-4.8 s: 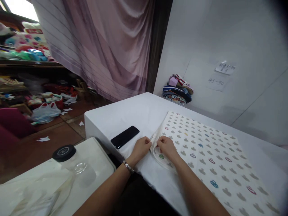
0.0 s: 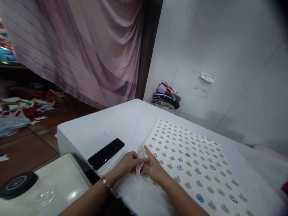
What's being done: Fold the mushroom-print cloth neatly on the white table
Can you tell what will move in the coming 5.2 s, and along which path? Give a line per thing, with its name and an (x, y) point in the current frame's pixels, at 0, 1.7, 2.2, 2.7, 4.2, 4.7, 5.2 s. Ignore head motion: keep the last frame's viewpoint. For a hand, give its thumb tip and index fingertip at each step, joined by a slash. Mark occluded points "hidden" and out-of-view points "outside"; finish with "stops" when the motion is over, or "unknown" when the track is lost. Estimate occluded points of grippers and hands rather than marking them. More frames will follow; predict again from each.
mushroom-print cloth: (188, 162) (182, 144) (185, 149) (191, 154) stops
left hand: (145, 159)/(138, 160) (142, 141)/(140, 141) (145, 140)/(142, 141) (147, 152)/(146, 149) (151, 162)/(150, 165) (151, 162)/(151, 166) (150, 164)/(150, 167)
right hand: (141, 171)/(145, 147) (185, 128)/(185, 125) (232, 182)/(240, 182) unknown

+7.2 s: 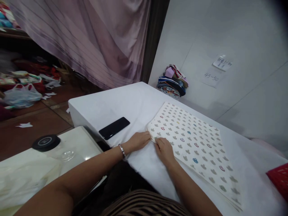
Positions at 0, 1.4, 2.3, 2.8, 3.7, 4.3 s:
right hand: (157, 143)/(154, 141) (157, 144)/(152, 138) (155, 144)/(150, 140) (185, 166)/(179, 157) (188, 163)/(183, 160) (195, 171)/(188, 163)

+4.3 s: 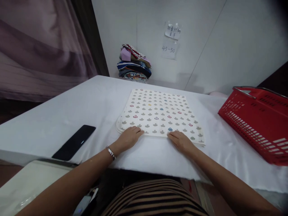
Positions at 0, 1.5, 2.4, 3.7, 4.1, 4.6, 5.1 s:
left hand: (139, 134)/(143, 133) (151, 133)/(155, 133) stops
right hand: (172, 139)/(166, 136) (188, 138)/(183, 133) (209, 146)/(206, 147) (204, 145)/(207, 146) (205, 143)/(208, 142) (207, 140)/(207, 142) (207, 142)/(210, 141)

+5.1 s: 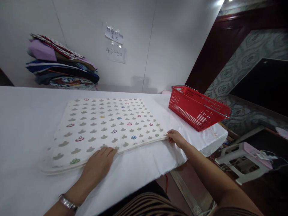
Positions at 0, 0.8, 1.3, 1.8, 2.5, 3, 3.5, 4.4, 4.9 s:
left hand: (110, 156)/(117, 151) (112, 159)/(117, 158) (110, 163)/(117, 158) (67, 163)/(72, 164) (62, 166)/(72, 157) unknown
right hand: (166, 136)/(168, 134) (155, 136)/(153, 132) (152, 136)/(150, 130) (152, 131)/(149, 126) (142, 118)/(144, 113) (136, 107)/(138, 104) (115, 105)/(117, 101) (122, 105)/(123, 102) (135, 104)/(137, 101)

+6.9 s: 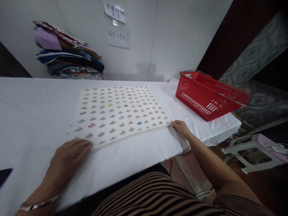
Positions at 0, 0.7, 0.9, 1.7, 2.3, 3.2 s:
left hand: (88, 147)/(89, 144) (101, 145)/(104, 143) (120, 141)/(122, 139) (131, 132)/(133, 134) (136, 131)/(136, 135) (135, 132)/(138, 134)
right hand: (171, 122)/(172, 127) (163, 125)/(161, 125) (156, 129)/(154, 128) (156, 127)/(153, 127) (156, 127)/(152, 125) (154, 129)/(152, 129)

